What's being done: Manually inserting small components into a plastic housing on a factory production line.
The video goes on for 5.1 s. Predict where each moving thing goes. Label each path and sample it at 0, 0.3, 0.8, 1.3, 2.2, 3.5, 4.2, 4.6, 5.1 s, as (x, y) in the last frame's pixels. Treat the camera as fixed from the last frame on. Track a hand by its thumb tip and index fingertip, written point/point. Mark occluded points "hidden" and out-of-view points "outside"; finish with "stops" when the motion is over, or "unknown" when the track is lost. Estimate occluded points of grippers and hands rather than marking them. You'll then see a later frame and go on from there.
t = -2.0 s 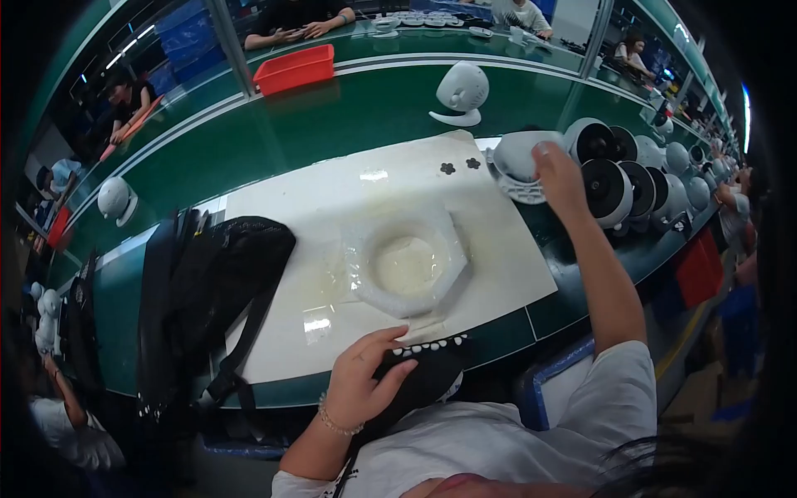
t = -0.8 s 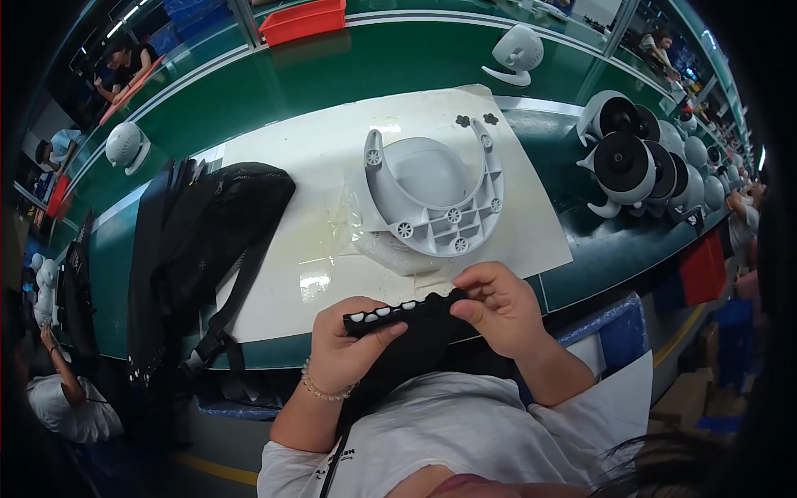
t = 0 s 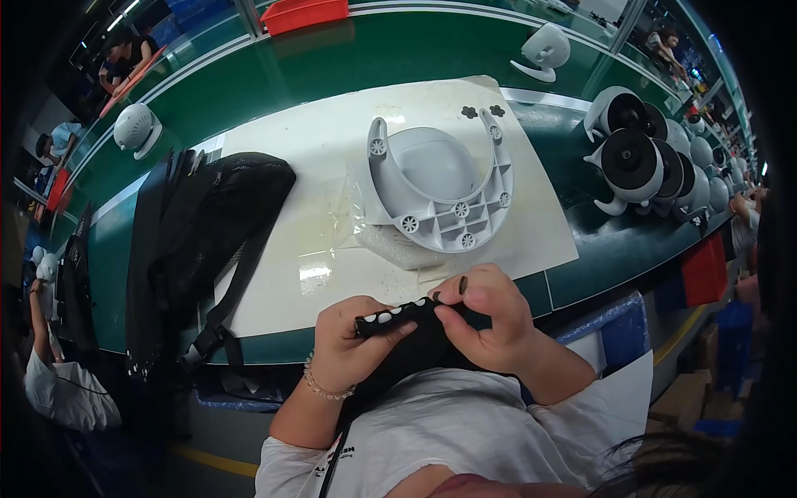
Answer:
black adhesive pad sheet: (405, 336) (413, 331) (435, 320) (441, 316) (444, 318) (434, 320) (426, 333) (424, 347) (430, 326)
left hand: (408, 329)/(396, 320) (405, 325)/(389, 321) (426, 309)/(417, 296) (425, 306)/(414, 299) (430, 314)/(420, 298) (429, 313)/(404, 308) (427, 333)/(393, 329) (432, 341)/(411, 329) (427, 330)/(405, 319)
right hand: (437, 319)/(451, 304) (456, 332)/(464, 329) (508, 135)/(529, 62) (516, 173)/(517, 131) (418, 175)/(381, 134) (448, 296)/(454, 232) (451, 345)/(450, 347) (444, 337)/(441, 313) (439, 372)/(430, 379)

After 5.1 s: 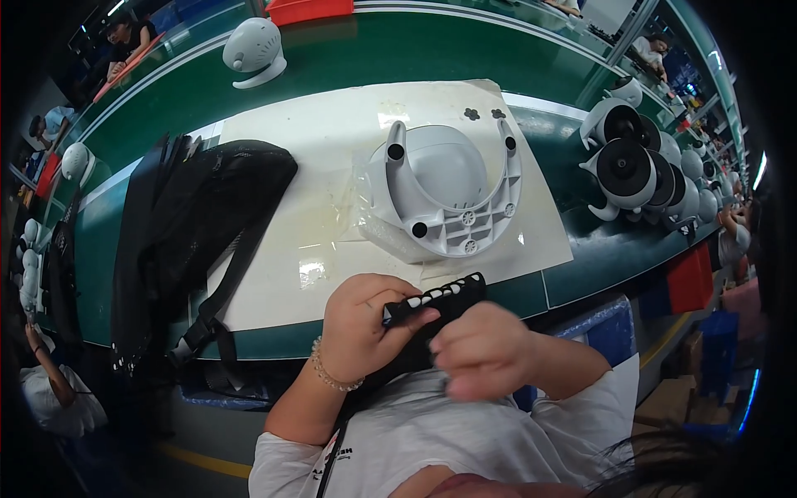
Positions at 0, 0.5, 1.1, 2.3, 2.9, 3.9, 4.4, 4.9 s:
black adhesive pad sheet: (433, 316) (446, 316) (445, 314) (442, 314) (440, 313) (447, 312) stops
left hand: (429, 321)/(408, 308) (436, 312)/(411, 297) (436, 307)/(411, 295) (430, 304)/(405, 293) stops
right hand: (445, 361)/(443, 367) (495, 225)/(527, 151) (477, 252)/(466, 222) (522, 244)/(524, 214) (476, 250)/(476, 244) (479, 252)/(479, 244) (481, 252)/(483, 245) (491, 268)/(487, 232)

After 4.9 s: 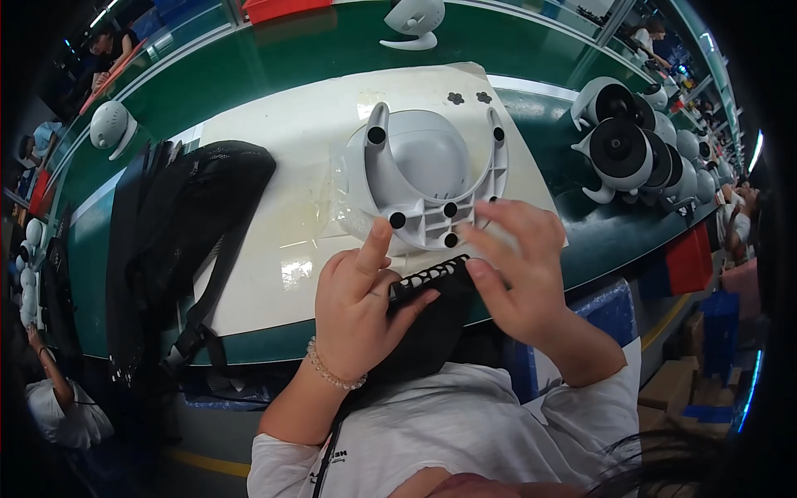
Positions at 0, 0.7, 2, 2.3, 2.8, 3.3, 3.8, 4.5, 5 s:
black adhesive pad sheet: (433, 305) (428, 316) (432, 315) (412, 308) (394, 303) (390, 294) (387, 300) (394, 295) (403, 313)
white plastic fan housing: (426, 174) (403, 142) (547, 18) stops
white plastic fan housing: (415, 19) (415, 19) (464, 46) (416, 169) (419, 158) stops
left hand: (420, 294)/(389, 289) (419, 324)/(390, 305) (420, 335)/(399, 316) (404, 314)/(382, 300) (394, 309)/(358, 282) (384, 291)/(360, 278) (376, 296)/(352, 291) (385, 289)/(361, 285) (395, 307)/(373, 291)
right hand: (479, 260)/(472, 223) (447, 119)/(443, 127) (499, 4)/(490, 17) (452, 81)/(432, 90) (442, 292)/(429, 235) (459, 258)/(456, 233) (466, 246)/(486, 198) (487, 212)/(518, 119) (492, 185)/(541, 108)

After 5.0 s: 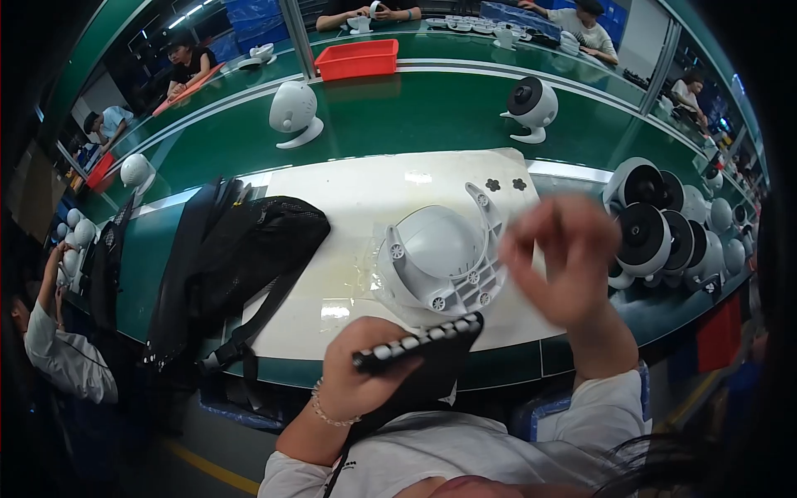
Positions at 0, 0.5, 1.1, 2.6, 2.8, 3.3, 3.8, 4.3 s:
black adhesive pad sheet: (423, 361) (440, 360) (435, 364) (431, 364) (426, 368) (416, 373) (414, 370) (410, 370)
left hand: (418, 355)/(403, 340) (416, 356)/(426, 342) (410, 360)/(423, 345) (405, 360)/(417, 345) (404, 362)/(415, 347) (401, 366)/(410, 349) (401, 361)/(406, 344) (397, 359)/(402, 343)
right hand: (501, 273)/(533, 223) (495, 205)/(503, 139) (502, 242)/(481, 193) (420, 265)/(407, 206) (397, 276)/(372, 225) (405, 305)/(374, 272) (420, 325)/(425, 320) (421, 342)/(423, 319)

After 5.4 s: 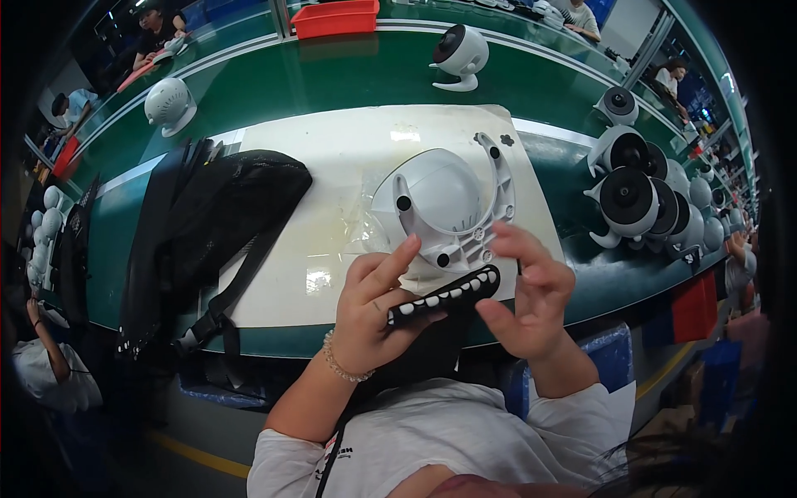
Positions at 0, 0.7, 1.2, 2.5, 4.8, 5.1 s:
black adhesive pad sheet: (441, 321) (421, 329) (429, 322) (420, 319) (420, 317) (412, 316)
left hand: (433, 314)/(418, 296) (426, 313)/(405, 302) (425, 311)/(398, 301) (415, 307)/(384, 304) (403, 320)/(391, 294) (402, 309)/(388, 297)
right hand: (475, 305)/(512, 276) (441, 332)/(460, 325) (481, 274)/(509, 257) (501, 214)/(514, 168) (529, 157)/(535, 145) (488, 254)/(496, 246)

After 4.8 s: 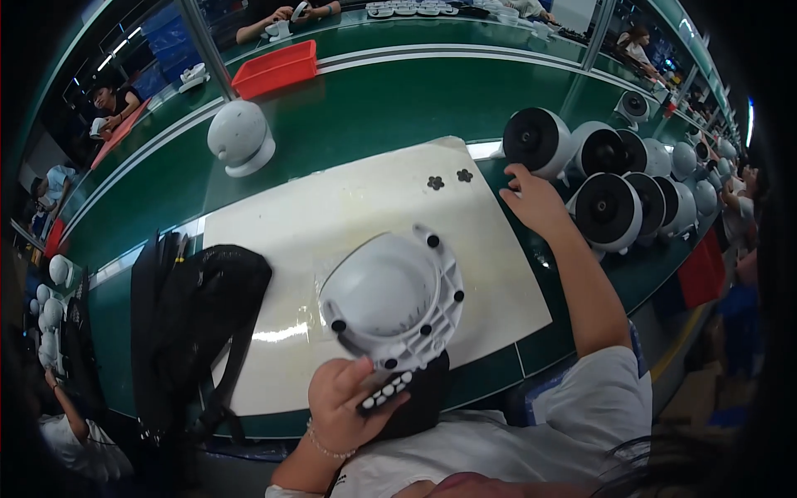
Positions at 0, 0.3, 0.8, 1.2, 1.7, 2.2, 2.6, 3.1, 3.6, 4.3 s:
black adhesive pad sheet: (411, 392) (404, 392) (403, 390) (402, 392) (396, 392) (329, 397) (335, 401) (337, 418) (364, 420) (389, 419)
white plastic fan housing: (391, 296) (391, 296) (391, 296) (391, 296) (377, 289) (435, 93) (460, 97) stops
white plastic fan housing: (240, 136) (240, 136) (240, 136) (240, 136) (240, 136) (240, 136) (288, 111) (315, 305) (375, 308) (375, 308)
left hand: (397, 394)/(379, 381) (394, 385)/(378, 380) (397, 382)/(376, 381) (400, 380)/(375, 381) (389, 389)/(363, 380) (328, 403)/(306, 374) (334, 413)/(316, 398) (334, 423)/(323, 401) (359, 425)/(351, 410) (379, 419)/(362, 413)
right hand: (501, 188)/(505, 171) (463, 330)/(470, 320) (442, 338)/(446, 331) (437, 340)/(441, 330) (433, 271)/(420, 261) (419, 127)/(427, 123) (317, 151)/(328, 143) (435, 187)/(419, 207) (417, 427)/(425, 373) (417, 417)/(423, 410)

